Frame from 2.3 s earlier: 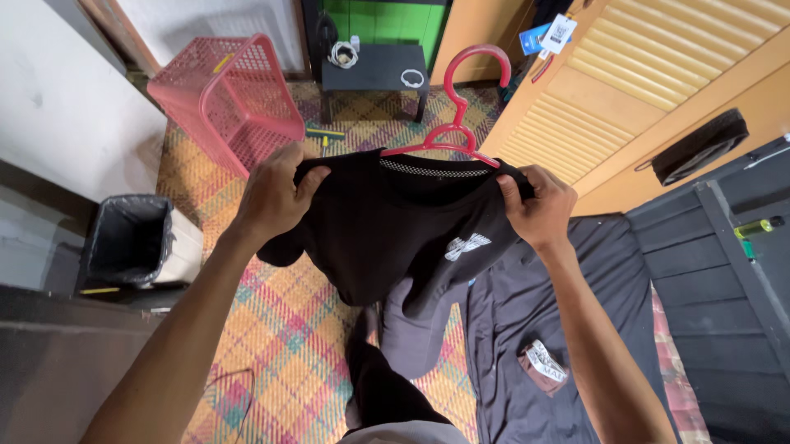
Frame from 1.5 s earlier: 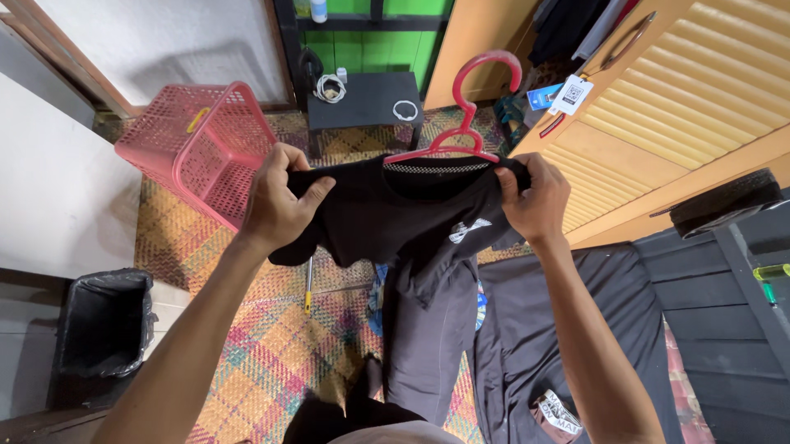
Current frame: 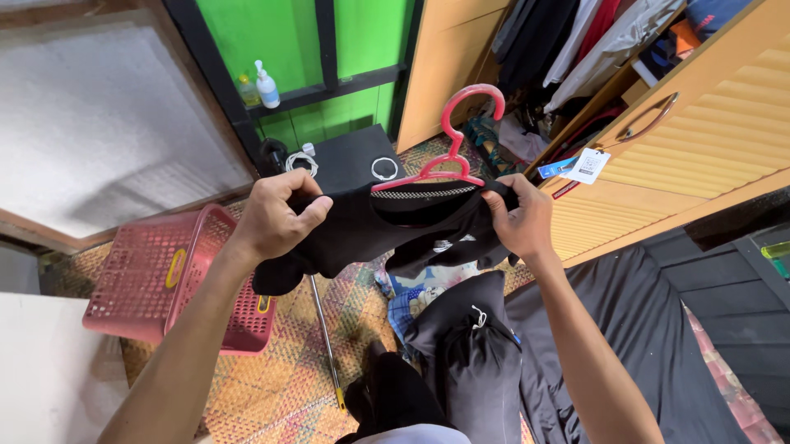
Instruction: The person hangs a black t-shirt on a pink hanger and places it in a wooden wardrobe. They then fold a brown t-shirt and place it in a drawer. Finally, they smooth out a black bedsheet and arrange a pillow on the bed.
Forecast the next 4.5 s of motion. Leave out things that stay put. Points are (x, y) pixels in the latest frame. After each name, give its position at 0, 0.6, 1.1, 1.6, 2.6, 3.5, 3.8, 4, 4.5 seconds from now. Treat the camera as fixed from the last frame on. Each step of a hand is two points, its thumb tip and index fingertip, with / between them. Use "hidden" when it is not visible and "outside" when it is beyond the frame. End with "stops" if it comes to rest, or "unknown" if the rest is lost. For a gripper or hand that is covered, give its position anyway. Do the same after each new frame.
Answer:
black t-shirt: (395, 234) (420, 142) (449, 85) (471, 36) outside outside outside outside outside
pink plastic hanger: (451, 155) (478, 69) (501, 40) outside outside outside outside outside outside
left hand: (326, 202)/(314, 204) (368, 94)/(350, 92) (442, 45)/(438, 38) outside outside outside outside outside outside
right hand: (484, 190)/(498, 188) (502, 105)/(518, 105) (524, 76)/(540, 75) (541, 33)/(548, 23) outside outside outside outside outside

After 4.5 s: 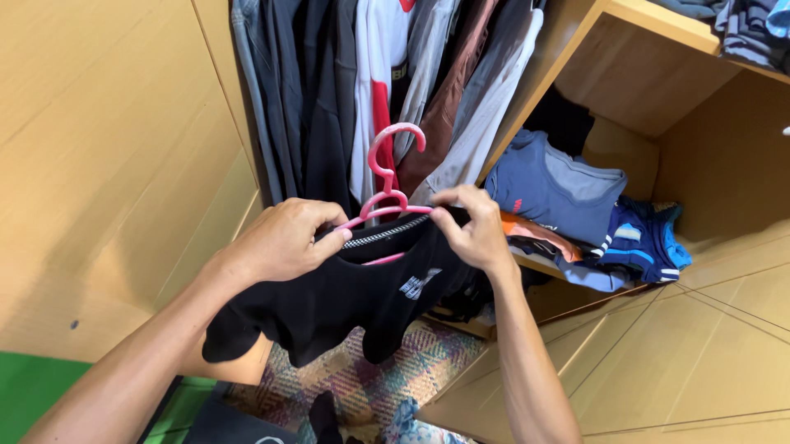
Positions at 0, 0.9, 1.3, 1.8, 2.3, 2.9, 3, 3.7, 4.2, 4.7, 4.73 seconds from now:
black t-shirt: (352, 294) (339, 245) (347, 242) (328, 245) (364, 231) (411, 214) (419, 217) (468, 144) (461, 150) (504, 69) (506, 66)
pink plastic hanger: (386, 191) (365, 144) (379, 132) (348, 125) (397, 111) (485, 45) (499, 17) outside outside stops
light grey shirt: (488, 123) (483, 125) (462, 129) (427, 127) (397, 128) stops
left hand: (348, 234)/(343, 229) (332, 196)/(327, 197) (344, 186)/(339, 189) (319, 186)/(314, 193) (371, 172)/(364, 176) (476, 102)/(469, 116) (492, 78)/(484, 89) outside/(544, 4) (488, 76)/(486, 59) (513, 107)/(503, 69) (509, 113)/(502, 75)
right hand: (435, 212)/(438, 201) (503, 33)/(525, 22) (485, 35)/(493, 7) (404, 10)/outside (437, 53)/(453, 24) (509, 115)/(506, 97) (518, 113)/(512, 97) (483, 144)/(497, 110) (457, 172)/(465, 174) (458, 171)/(469, 150) (458, 172)/(468, 151)

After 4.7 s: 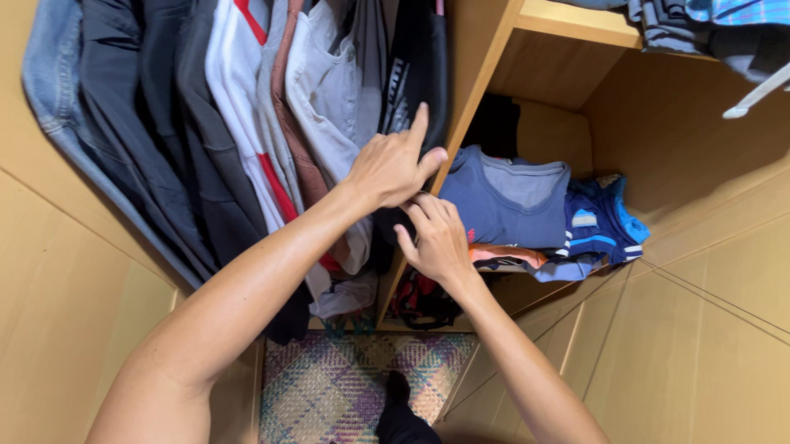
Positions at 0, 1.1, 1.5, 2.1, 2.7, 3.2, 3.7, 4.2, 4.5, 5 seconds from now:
black t-shirt: (417, 89) (397, 185) (397, 185) (397, 185) (397, 185) (397, 185) (397, 185) (397, 185) (397, 185) hidden
left hand: (436, 153)/(415, 109) (318, 262)/(324, 251) (332, 263)/(332, 261) (339, 310)/(351, 287) outside/(385, 416) outside outside outside outside outside
right hand: (398, 229)/(403, 203) (370, 299)/(359, 255) (384, 313)/(374, 278) (382, 331)/(374, 288) outside/(421, 422) outside outside outside outside outside

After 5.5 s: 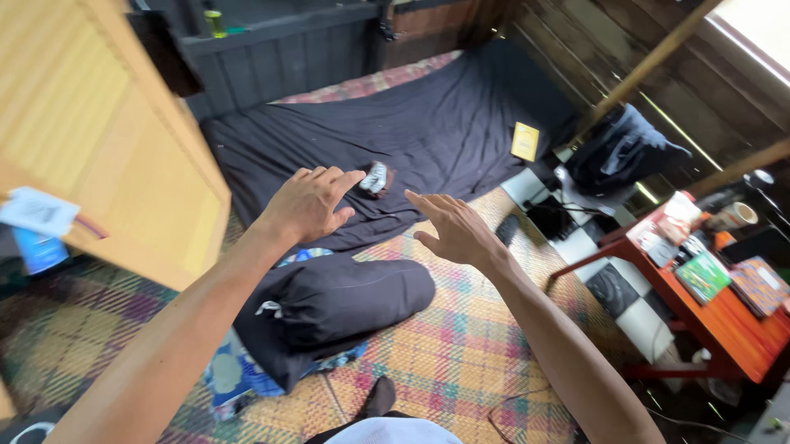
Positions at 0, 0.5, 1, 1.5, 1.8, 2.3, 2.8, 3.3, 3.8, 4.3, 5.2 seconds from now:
left hand: (349, 215)/(358, 174) (499, 200)/(513, 167) (558, 158)/(566, 140) (585, 103)/(587, 91) (567, 79)/(568, 67) (537, 37)/(532, 26) (480, 35)/(469, 23) (427, 46)/(416, 32) (407, 53)/(396, 42) (398, 79)/(388, 69) (370, 160)/(362, 150)
right hand: (417, 237)/(411, 192) (555, 239)/(563, 199) (598, 206)/(607, 174) (620, 154)/(623, 125) (607, 119)/(606, 95) (580, 64)/(573, 41) (529, 46)/(514, 28) (478, 50)/(461, 32) (461, 38)/(442, 22) (443, 63)/(425, 51) (395, 140)/(382, 132)

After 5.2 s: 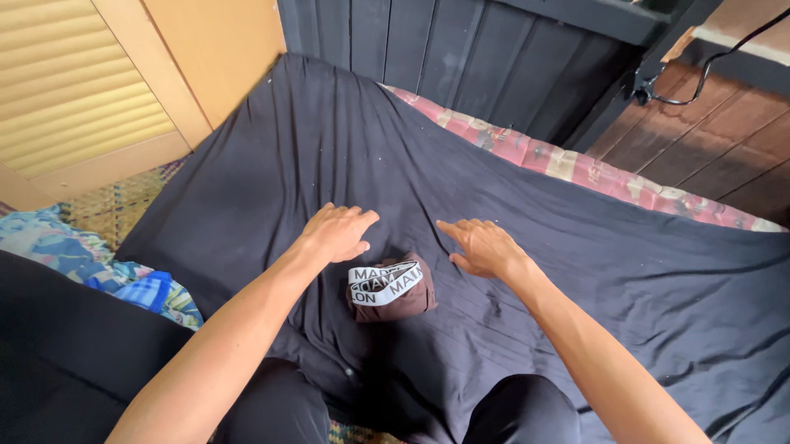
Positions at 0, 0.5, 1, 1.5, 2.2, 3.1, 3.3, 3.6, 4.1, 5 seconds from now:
brown underwear with white lettered waistband: (390, 287) (390, 287) (392, 290) (393, 290) (404, 270) (379, 221) (385, 163) outside hidden hidden
left hand: (363, 246)/(370, 218) (382, 261)/(378, 228) (379, 312)/(379, 267) (375, 299)/(379, 281) (399, 271)/(385, 265) (379, 228)/(350, 222) (383, 183)/(340, 177) outside unknown
right hand: (454, 258)/(442, 220) (434, 247)/(431, 219) (410, 285)/(422, 255) (409, 281)/(401, 256) (423, 246)/(408, 240) (411, 195)/(399, 174) (428, 142)/(408, 110) outside unknown

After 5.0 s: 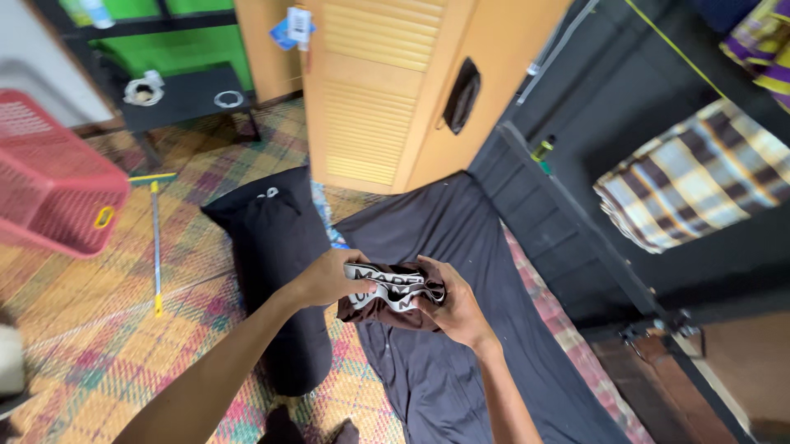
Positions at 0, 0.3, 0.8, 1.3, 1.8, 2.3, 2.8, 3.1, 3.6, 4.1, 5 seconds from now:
brown underwear with white lettered waistband: (393, 294) (321, 278) (137, 227) (24, 196) (29, 100) (93, 29) outside outside outside outside outside
left hand: (374, 288)/(370, 277) (300, 279)/(295, 267) (104, 225)/(108, 218) outside outside/(3, 95) (61, 20)/(72, 24) outside outside outside outside outside
right hand: (415, 302)/(420, 258) (342, 282)/(342, 237) (159, 229)/(163, 182) (43, 187)/(60, 157) (36, 88)/(51, 68) (112, 19)/(124, 7) outside outside outside outside outside

